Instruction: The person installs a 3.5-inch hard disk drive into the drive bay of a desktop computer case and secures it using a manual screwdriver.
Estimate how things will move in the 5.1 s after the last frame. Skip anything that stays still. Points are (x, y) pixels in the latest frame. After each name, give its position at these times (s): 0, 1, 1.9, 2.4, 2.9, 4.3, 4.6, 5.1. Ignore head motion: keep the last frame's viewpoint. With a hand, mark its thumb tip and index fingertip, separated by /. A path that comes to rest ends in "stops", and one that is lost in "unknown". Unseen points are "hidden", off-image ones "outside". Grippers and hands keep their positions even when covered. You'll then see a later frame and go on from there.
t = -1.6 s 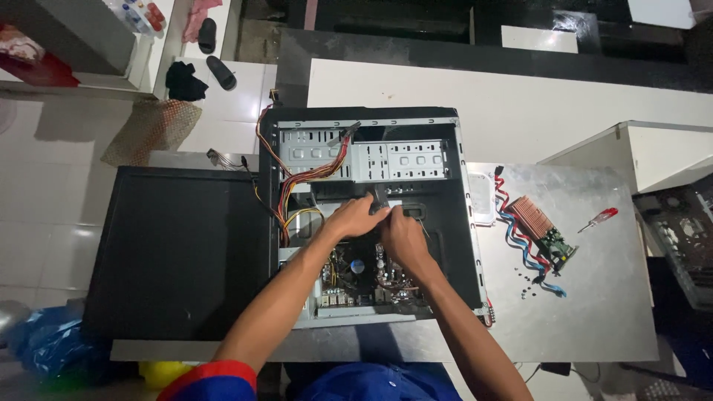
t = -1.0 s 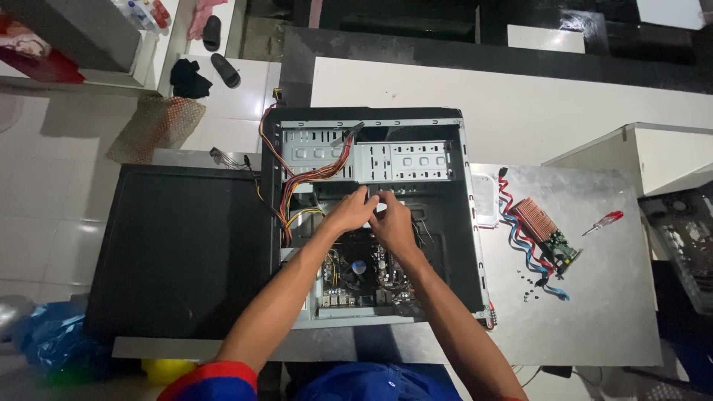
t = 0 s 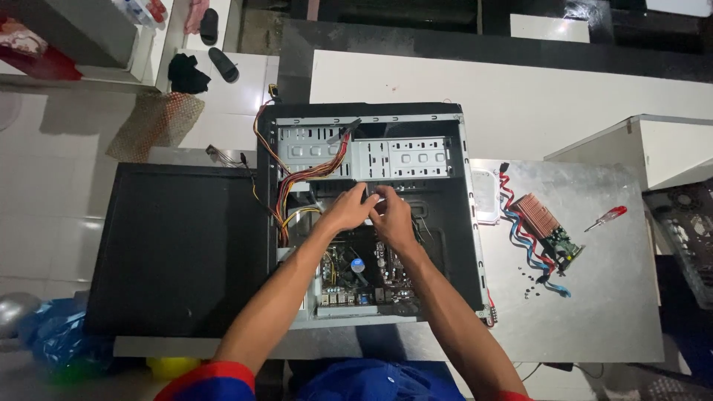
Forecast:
right hand: (368, 206)/(377, 190) (368, 206)/(377, 188) (366, 204)/(377, 190) (367, 206)/(376, 192) (371, 207)/(379, 190) (394, 232)/(397, 223) (562, 257)/(568, 256) (498, 277)/(507, 265)

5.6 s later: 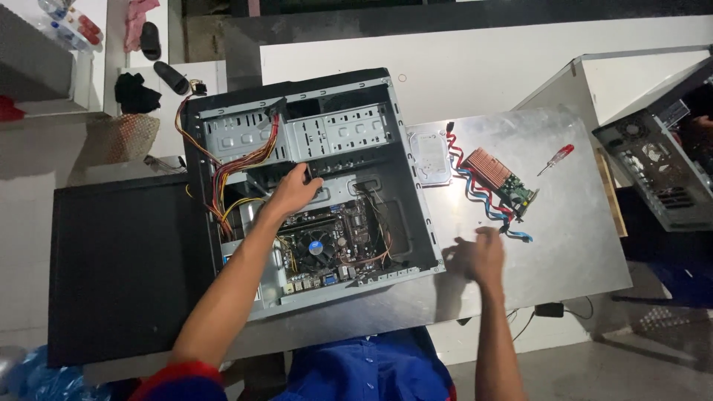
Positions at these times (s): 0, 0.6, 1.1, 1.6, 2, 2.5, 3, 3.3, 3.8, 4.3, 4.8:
dark hard disk drive: (308, 174) (305, 175) (300, 178) (293, 176) (292, 176) (284, 176) stops
large screwdriver with red, black and white handle: (463, 245) (484, 234) (501, 194) (345, 130) (311, 133) (313, 132) (308, 142) (306, 143) (297, 148) (295, 151) (292, 153)
small dark screw: hidden hidden hidden hidden hidden hidden (308, 154) (306, 154) (294, 147) (295, 154) (294, 156)
left hand: (323, 178)/(303, 165) (324, 178)/(304, 165) (322, 179)/(303, 165) (321, 189)/(309, 165) (321, 181)/(315, 185) (301, 169)/(292, 190) (308, 153)/(313, 157) (307, 157)/(310, 157) (288, 145)/(292, 143) (290, 152)/(295, 149) (288, 157)/(293, 151)
right hand: (483, 236)/(478, 232) (488, 230)/(487, 228) (493, 193)/(496, 198) (368, 123)/(370, 118) (342, 139)/(344, 131) (329, 142)/(333, 138) (307, 161)/(309, 151) (304, 161)/(308, 148) (317, 160)/(311, 152) (320, 162)/(312, 156) (316, 164)/(316, 165)

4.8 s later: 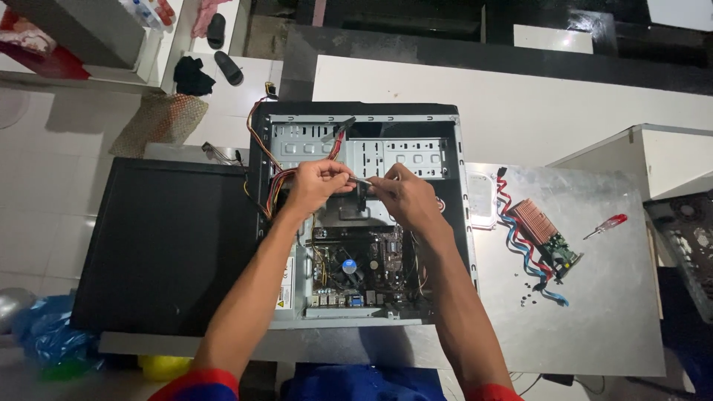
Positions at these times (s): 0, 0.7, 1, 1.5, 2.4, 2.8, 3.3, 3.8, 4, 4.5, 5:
dark hard disk drive: (349, 202) (349, 202) (349, 202) (349, 202) (349, 202) (349, 202) (360, 197) stops
large screwdriver with red, black and white handle: (378, 186) (376, 186) (376, 187) (377, 185) (374, 189) (394, 159) (412, 156) (407, 165) (405, 166) (400, 169) (399, 169)
small dark screw: (351, 176) (350, 177) (349, 177) (349, 176) (335, 161) (342, 145) (365, 151) (367, 164) (367, 168) stops
left hand: (345, 176)/(351, 171) (343, 179)/(349, 174) (342, 177)/(348, 171) (343, 175)/(350, 172) (341, 160)/(341, 160) (355, 172)/(355, 178) (373, 204)/(358, 191) (371, 200)/(358, 192) (371, 199)/(359, 190) (366, 197)/(357, 189) (370, 197)/(360, 205)
right hand: (373, 189)/(372, 189) (374, 192)/(369, 186) (374, 190)/(368, 184) (372, 189)/(368, 185) (374, 219)/(378, 187) (398, 179)/(413, 156) (417, 165)/(444, 147) (410, 165)/(437, 150) (404, 168)/(428, 153) (399, 168)/(421, 154) (396, 168)/(419, 153)

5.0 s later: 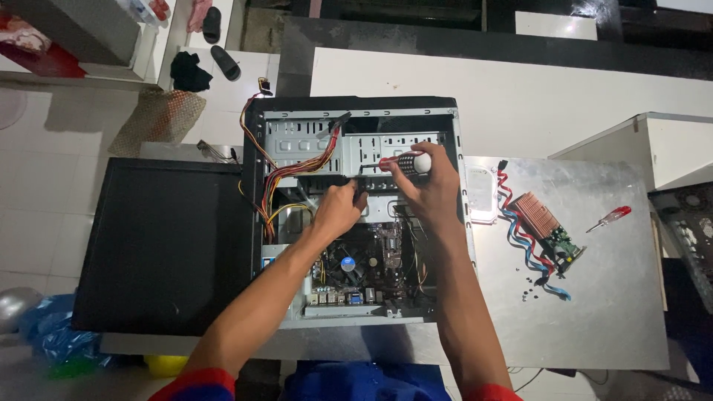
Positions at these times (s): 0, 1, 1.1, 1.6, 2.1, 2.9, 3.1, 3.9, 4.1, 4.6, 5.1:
large screwdriver with red, black and white handle: (394, 164) (364, 145) (363, 148) (363, 152) (364, 154) (365, 151) (365, 148) stops
right hand: (391, 163)/(415, 147) (368, 139)/(363, 114) (363, 138)/(364, 118) (341, 127)/(376, 123) (343, 136)/(377, 112) (357, 127)/(377, 120) (362, 141)/(362, 127) (350, 120)/(367, 108) (364, 131)/(359, 109) (357, 131)/(354, 114) (361, 142)/(362, 114)

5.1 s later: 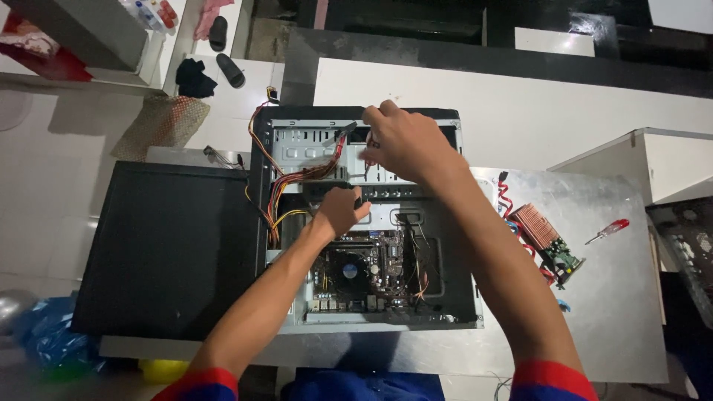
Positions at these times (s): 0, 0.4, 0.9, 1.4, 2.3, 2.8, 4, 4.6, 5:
right hand: (367, 151)/(369, 123) (355, 141)/(380, 131) (362, 138)/(383, 124) (367, 148)/(370, 126) (365, 140)/(384, 129) (376, 155)/(375, 137) (375, 150)/(362, 132) (369, 151)/(371, 134) (371, 158)/(376, 133)

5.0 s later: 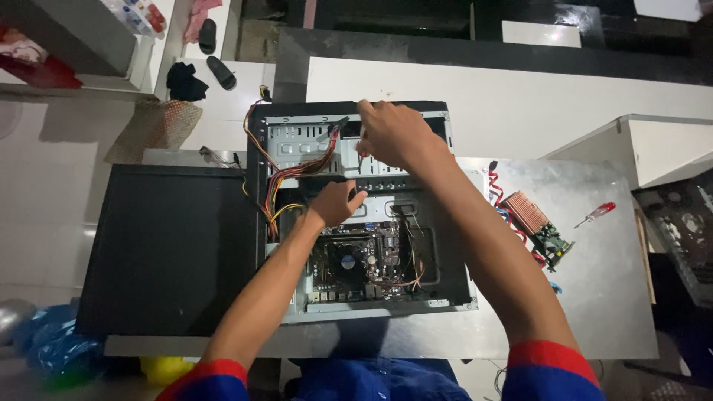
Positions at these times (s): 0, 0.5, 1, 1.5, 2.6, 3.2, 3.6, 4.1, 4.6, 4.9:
large screwdriver with red, black and white handle: (362, 150) (360, 156) (517, 134) (582, 287) (522, 276) (519, 199) (401, 184) (401, 188) (380, 199) (382, 200)
small dark screw: hidden hidden hidden hidden hidden hidden (377, 181) (376, 185) (344, 166) (345, 166)
left hand: (366, 194)/(357, 195) (365, 194)/(354, 196) (366, 196)/(354, 191) (364, 193)/(349, 181) (368, 194)/(351, 183) (376, 204)/(376, 199) (376, 183)/(378, 183) (374, 187)/(376, 186) (345, 167)/(342, 170) (347, 169)/(345, 172)
right hand: (364, 145)/(368, 122) (363, 145)/(365, 122) (532, 144)/(546, 133) (569, 285)/(582, 282) (526, 271)/(526, 276) (491, 203)/(500, 199) (372, 188)/(375, 188) (376, 187)/(378, 184) (366, 204)/(364, 185) (372, 203)/(368, 184)

